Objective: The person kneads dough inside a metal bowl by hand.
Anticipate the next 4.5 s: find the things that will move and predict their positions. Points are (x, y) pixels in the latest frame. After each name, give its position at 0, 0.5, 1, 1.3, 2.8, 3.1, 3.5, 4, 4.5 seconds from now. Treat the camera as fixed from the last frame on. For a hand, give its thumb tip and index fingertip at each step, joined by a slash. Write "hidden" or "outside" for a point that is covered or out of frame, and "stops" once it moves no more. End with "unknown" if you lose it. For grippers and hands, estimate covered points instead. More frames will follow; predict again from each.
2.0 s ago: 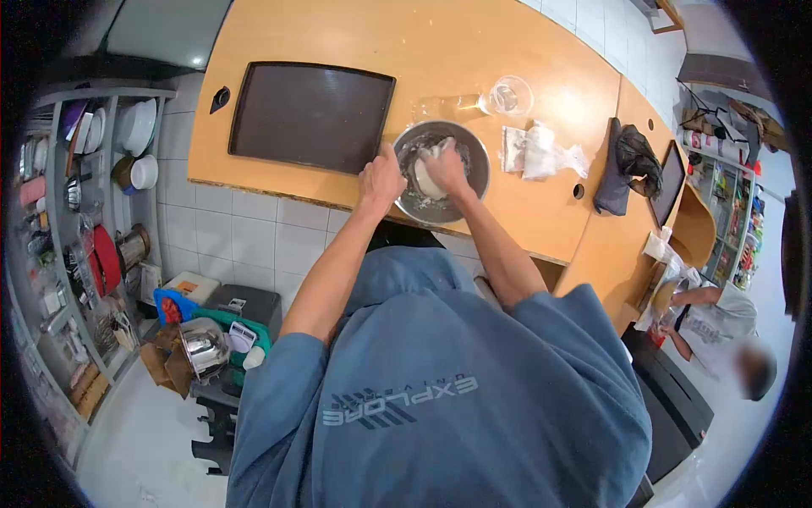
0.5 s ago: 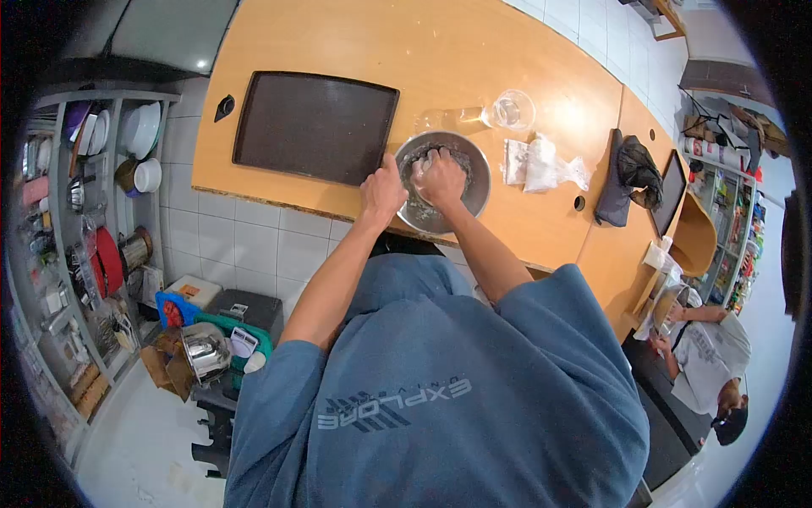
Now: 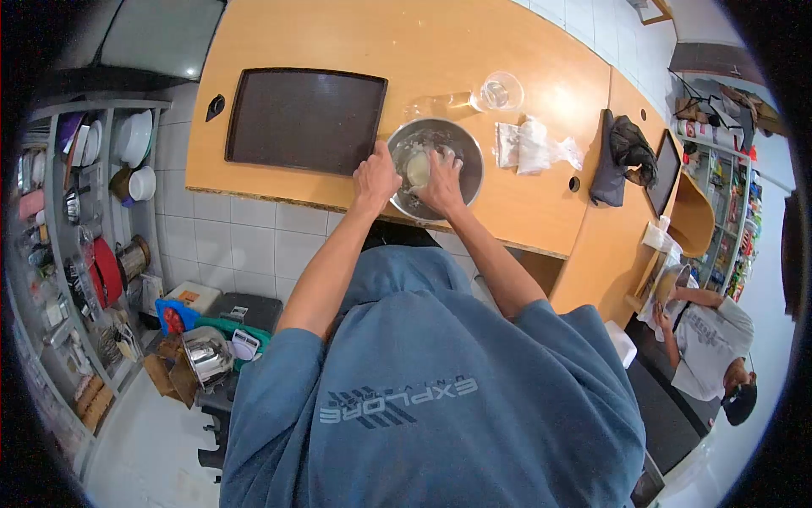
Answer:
pale dough ball: (419, 170) (421, 185) (419, 184) (416, 177) (415, 188) (411, 181) (411, 179) stops
right hand: (415, 185)/(429, 145) (411, 177)/(433, 173) (415, 165)/(424, 164) (412, 150)/(424, 155) (405, 161)/(416, 160) (406, 168)/(414, 171) (408, 146)/(419, 160) (415, 186)/(414, 158) (420, 177)/(426, 161)

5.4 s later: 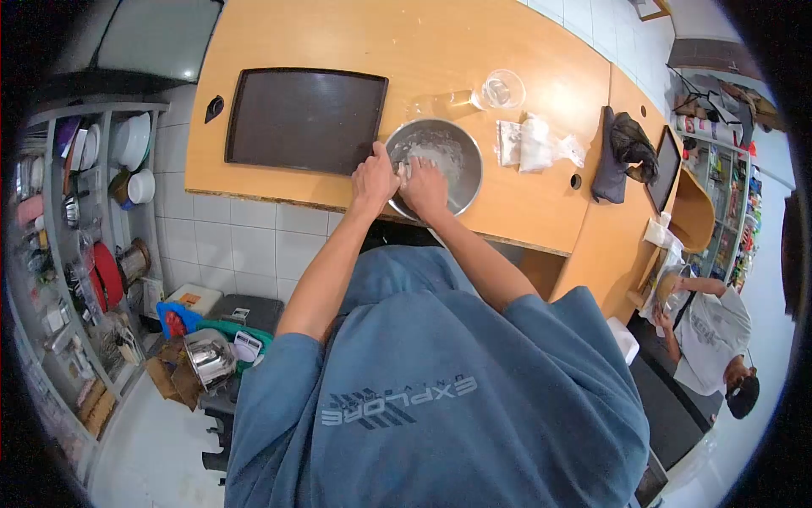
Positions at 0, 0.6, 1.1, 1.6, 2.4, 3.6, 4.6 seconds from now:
pale dough ball: (409, 179) (418, 164) (424, 176) (421, 181) (413, 173) stops
right hand: (401, 169)/(413, 166) (404, 153)/(418, 145) (420, 171)/(433, 166) (423, 160)/(429, 156) (418, 148)/(427, 156) (406, 158)/(422, 153) (406, 162)/(416, 154)

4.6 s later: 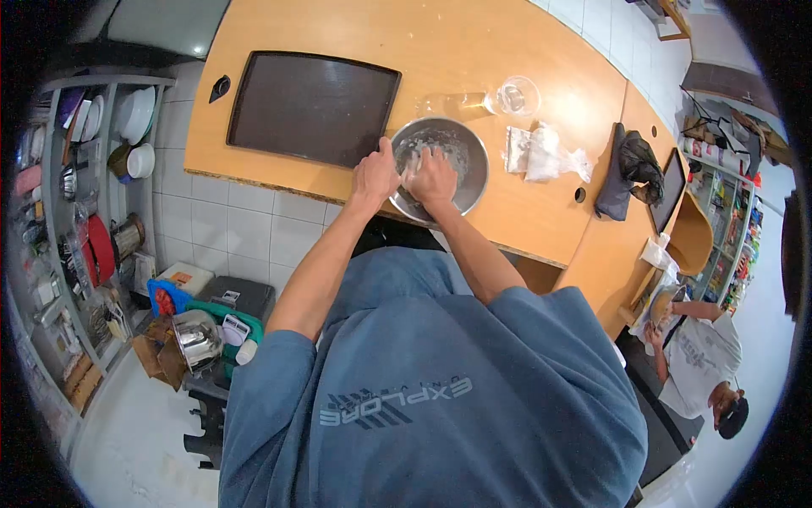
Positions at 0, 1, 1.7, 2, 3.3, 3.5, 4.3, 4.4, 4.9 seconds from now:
pale dough ball: (417, 177) (420, 182) (413, 161) (420, 165) (410, 159) (421, 161) (421, 180) (422, 178) (414, 175)
right hand: (412, 160)/(423, 153) (412, 180)/(420, 166) (408, 149)/(414, 147) (418, 167)/(427, 143) (411, 146)/(424, 141) (418, 147)/(434, 138) (409, 164)/(422, 164) (413, 163)/(426, 163) (409, 162)/(418, 161)

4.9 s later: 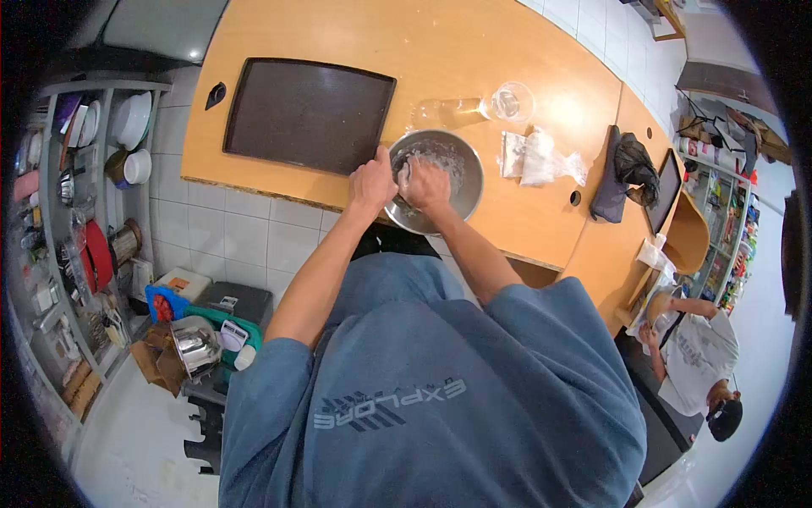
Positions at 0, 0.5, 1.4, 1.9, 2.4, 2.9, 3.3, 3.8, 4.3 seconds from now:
pale dough ball: (410, 182) (420, 184) (410, 190) (412, 186) (417, 189) (410, 178) (419, 175) (427, 178) (418, 185)
right hand: (405, 169)/(413, 168) (425, 146)/(420, 160) (407, 178)/(417, 177) (409, 153)/(418, 155) (408, 171)/(417, 170) (403, 169)/(412, 170) (422, 133)/(421, 149) (424, 138)/(433, 153) (412, 173)/(419, 172)

